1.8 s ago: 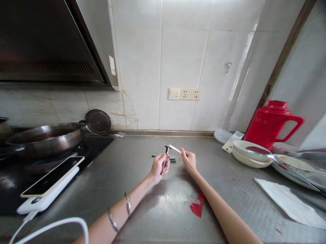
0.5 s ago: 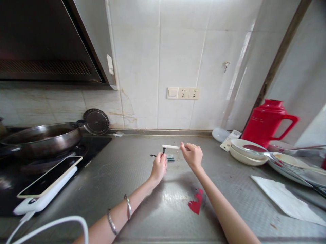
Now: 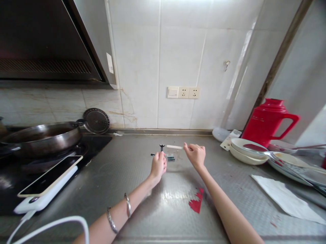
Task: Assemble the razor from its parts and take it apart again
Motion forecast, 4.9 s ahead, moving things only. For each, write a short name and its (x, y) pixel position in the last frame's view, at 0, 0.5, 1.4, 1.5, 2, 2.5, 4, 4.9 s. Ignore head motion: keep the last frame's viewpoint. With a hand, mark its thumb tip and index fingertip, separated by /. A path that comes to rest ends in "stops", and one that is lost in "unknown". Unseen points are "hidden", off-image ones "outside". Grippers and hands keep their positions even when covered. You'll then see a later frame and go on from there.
white toothbrush: (181, 148) (183, 148) (188, 146) (186, 145) (185, 146) (181, 151) (186, 140) (175, 174)
right hand: (185, 144)/(188, 153) (186, 144)/(188, 153) (191, 144)/(194, 153) (189, 143)/(193, 152) (187, 143)/(191, 153) (184, 144)/(190, 154) (189, 140)/(186, 147) (175, 179)/(176, 167)

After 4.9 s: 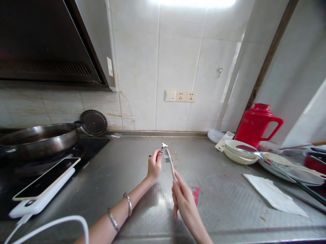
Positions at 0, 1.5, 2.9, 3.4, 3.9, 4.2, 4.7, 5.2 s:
black and silver razor handle: (161, 150) (159, 150) (160, 156) (160, 158) (160, 158) (159, 157) (153, 153) (151, 152)
white toothbrush: (173, 173) (181, 155) (183, 143) (168, 175) (171, 167) (167, 173) (173, 165) (178, 158)
left hand: (161, 153)/(164, 154) (158, 150)/(162, 154) (160, 150)/(161, 160) (162, 151)/(160, 162) (161, 151)/(160, 163) (161, 151)/(159, 162) (154, 146)/(153, 157) (153, 146)/(152, 156)
right hand: (173, 177)/(174, 167) (185, 156)/(177, 166) (182, 150)/(179, 155) (170, 179)/(166, 183) (169, 176)/(166, 180) (168, 178)/(164, 182) (174, 172)/(167, 174) (175, 158)/(179, 166)

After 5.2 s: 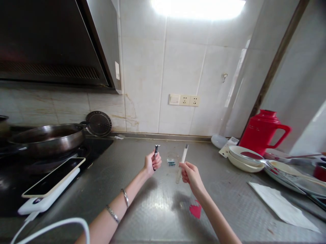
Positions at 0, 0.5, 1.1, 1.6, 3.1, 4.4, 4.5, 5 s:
black and silver razor handle: (155, 155) (156, 157) (158, 158) (159, 160) (159, 161) (166, 160) stops
white toothbrush: (182, 163) (168, 173) (171, 174) stops
black and green razor cartridge: (172, 163) (172, 163) (172, 163) (171, 163) (172, 155) (167, 151) stops
left hand: (157, 149)/(155, 159) (158, 150)/(157, 160) (159, 152)/(158, 162) (160, 153)/(159, 164) (160, 154)/(162, 162) (169, 162)/(169, 162) stops
right hand: (179, 163)/(183, 171) (169, 173)/(170, 176) (173, 160)/(175, 164) (173, 160)/(171, 162) (174, 156)/(172, 157) (171, 151)/(167, 150) stops

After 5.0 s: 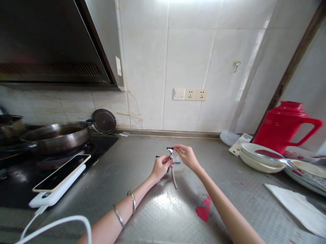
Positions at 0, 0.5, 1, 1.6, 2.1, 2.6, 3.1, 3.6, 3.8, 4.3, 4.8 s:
black and silver razor handle: (170, 158) (170, 158) (170, 158) (168, 156) (165, 157) (169, 161) (167, 164) (167, 166) stops
black and green razor cartridge: (170, 148) (170, 149) (170, 149) (168, 145) (161, 145) (166, 152) (165, 157) stops
black and green razor cartridge: (157, 157) (157, 157) (157, 157) (157, 157) (157, 157) (157, 157) (157, 157) (157, 157) (157, 157) (157, 157) (164, 156)
left hand: (174, 160)/(173, 161) (174, 160)/(174, 162) (174, 159)/(173, 163) (172, 156)/(171, 158) (168, 153)/(164, 156) (157, 146)/(157, 152) (156, 146)/(156, 151) (157, 151)/(157, 153) (156, 154)/(156, 155) (159, 157)/(160, 158) (160, 156)/(161, 158)
right hand: (175, 149)/(171, 148) (176, 149)/(172, 149) (176, 149)/(172, 149) (177, 146)/(174, 145) (163, 161)/(167, 166) (168, 165)/(170, 171) (168, 167)/(171, 173) (169, 165)/(171, 171) (172, 160)/(175, 167) (184, 155)/(185, 161) (185, 154)/(187, 161)

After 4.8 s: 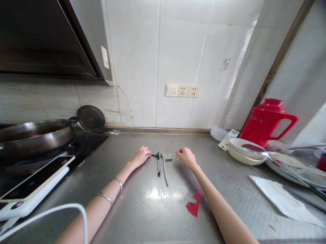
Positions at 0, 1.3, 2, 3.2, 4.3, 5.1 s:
black and silver razor handle: (158, 165) (158, 165) (158, 165) (158, 165) (158, 165) (163, 156)
black and green razor cartridge: (158, 155) (158, 155) (158, 155) (158, 155) (157, 155) (163, 144)
black and green razor cartridge: (154, 155) (161, 154) (162, 154) (168, 157) stops
left hand: (151, 154)/(152, 156) (161, 152)/(162, 155) (163, 153)/(164, 155) (157, 149)/(158, 152) (160, 165)/(157, 168) (165, 157)/(163, 161)
right hand: (177, 151)/(179, 158) (165, 154)/(162, 152) (166, 152)/(163, 151) (171, 156)/(170, 156) (175, 152)/(173, 154) (162, 152)/(163, 151)

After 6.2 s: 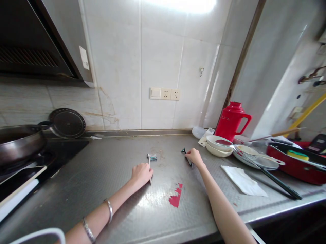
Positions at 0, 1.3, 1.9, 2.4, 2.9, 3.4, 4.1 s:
white toothbrush: (150, 167) (198, 154) (195, 158) (192, 157) stops
black and green razor cartridge: (153, 157) (153, 157) (153, 157) (153, 157) (168, 164) (171, 169) (200, 153)
clear plastic cartridge case: (153, 158) (154, 158) (153, 157) (153, 158) (168, 165) (171, 170) (200, 154)
left hand: (150, 169)/(148, 172) (152, 158)/(150, 157) (149, 160)/(152, 154) (151, 161)/(151, 154) (166, 169)/(166, 158) (169, 175)/(169, 162) (147, 163)/(148, 158)
right hand: (187, 155)/(187, 156) (192, 148)/(192, 151) (191, 154)/(191, 155) (195, 149)/(194, 151) (174, 173)/(169, 157) (177, 176)/(170, 164) (205, 157)/(201, 151)

